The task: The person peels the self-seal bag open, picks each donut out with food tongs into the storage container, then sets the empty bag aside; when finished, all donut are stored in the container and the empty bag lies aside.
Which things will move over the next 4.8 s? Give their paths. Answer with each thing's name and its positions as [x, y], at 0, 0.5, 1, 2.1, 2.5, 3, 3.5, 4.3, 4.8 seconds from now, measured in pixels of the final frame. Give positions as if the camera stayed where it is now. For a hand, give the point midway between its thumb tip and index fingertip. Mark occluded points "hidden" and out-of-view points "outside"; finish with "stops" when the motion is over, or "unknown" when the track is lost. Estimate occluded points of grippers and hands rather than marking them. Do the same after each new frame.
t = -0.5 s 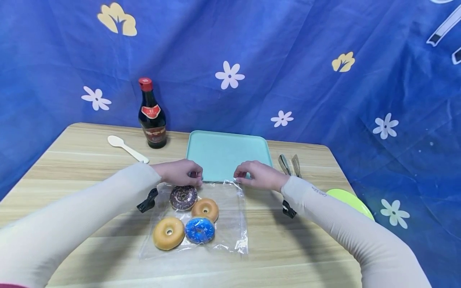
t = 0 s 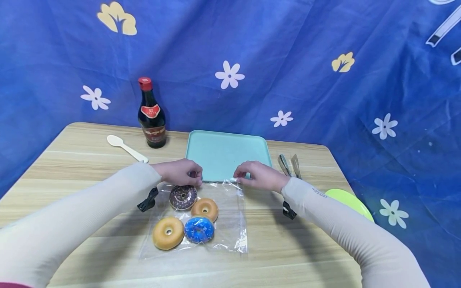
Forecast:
right hand: [223, 180] [224, 181] [224, 180] [230, 179] [230, 179] [225, 186] [231, 187] [239, 190] [239, 194]

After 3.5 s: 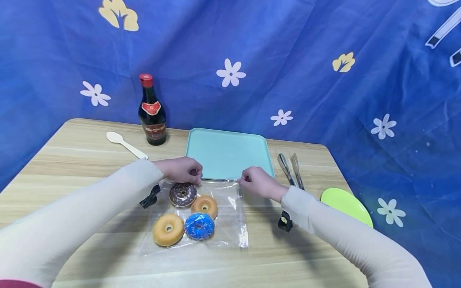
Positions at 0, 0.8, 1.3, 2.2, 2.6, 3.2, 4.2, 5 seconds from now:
left hand: [185, 183] [186, 182] [186, 183] [186, 183] [186, 183] [186, 184] [201, 213] [200, 214]
right hand: [231, 185] [239, 188] [239, 192] [231, 210] [237, 213] [240, 210] [234, 222] [231, 221]

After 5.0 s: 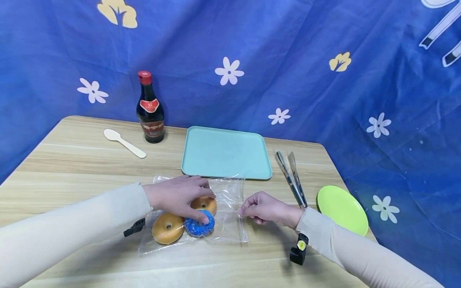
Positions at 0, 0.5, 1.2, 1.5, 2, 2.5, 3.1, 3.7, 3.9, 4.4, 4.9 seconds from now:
right hand: [230, 218] [238, 222] [243, 219] [241, 224] [237, 231] [245, 232] [237, 209] [227, 210] stops

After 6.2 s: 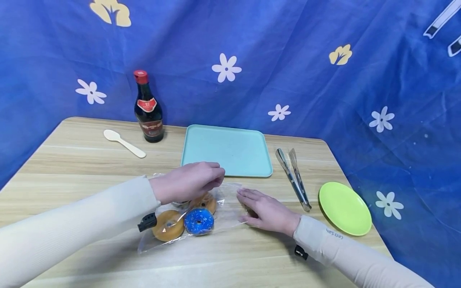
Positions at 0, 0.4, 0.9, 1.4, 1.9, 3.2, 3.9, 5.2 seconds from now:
metal food tongs: [295, 175] [295, 175] [295, 175] [292, 175] [294, 174] [273, 195] [246, 203] [238, 205]
right hand: [226, 207] [226, 208] [228, 206] [277, 167] [282, 179] [268, 195] [240, 202] [231, 205]

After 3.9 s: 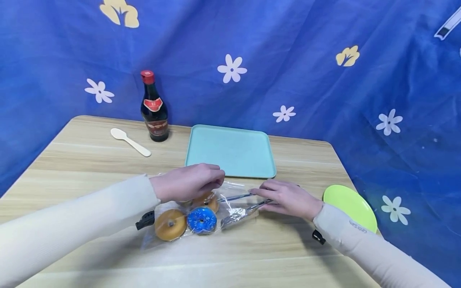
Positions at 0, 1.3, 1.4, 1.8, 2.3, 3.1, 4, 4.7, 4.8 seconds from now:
metal food tongs: [249, 203] [241, 205] [241, 205] [240, 205] [241, 206] [262, 205] [300, 180] [252, 144] [246, 142]
blue frosted donut: [202, 220] [202, 220] [202, 220] [199, 220] [199, 220] [225, 212] [267, 173] [229, 134] [224, 133]
right hand: [243, 203] [233, 205] [233, 205] [233, 204] [235, 206] [259, 208] [298, 187] [248, 151] [242, 148]

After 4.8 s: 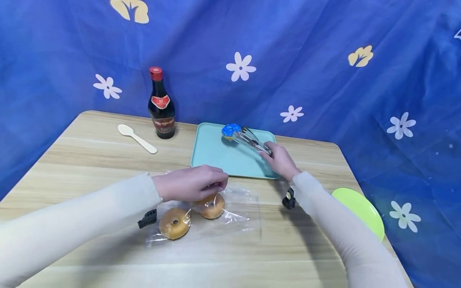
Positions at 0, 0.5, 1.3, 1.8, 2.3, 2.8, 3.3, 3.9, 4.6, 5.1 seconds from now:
metal food tongs: [253, 142] [241, 140] [246, 145] [264, 152] [284, 184] [284, 203] [255, 204] [242, 202] [250, 200] [270, 206]
blue frosted donut: [231, 132] [220, 131] stops
golden donut with one chocolate side: [211, 206] [211, 206] [211, 206] [211, 206] [211, 206] [211, 206] [211, 206] [211, 207] [222, 202] [236, 207]
right hand: [248, 148] [234, 147] [238, 150] [256, 157] [280, 188] [281, 204] [252, 203] [242, 199] [249, 202] [269, 214]

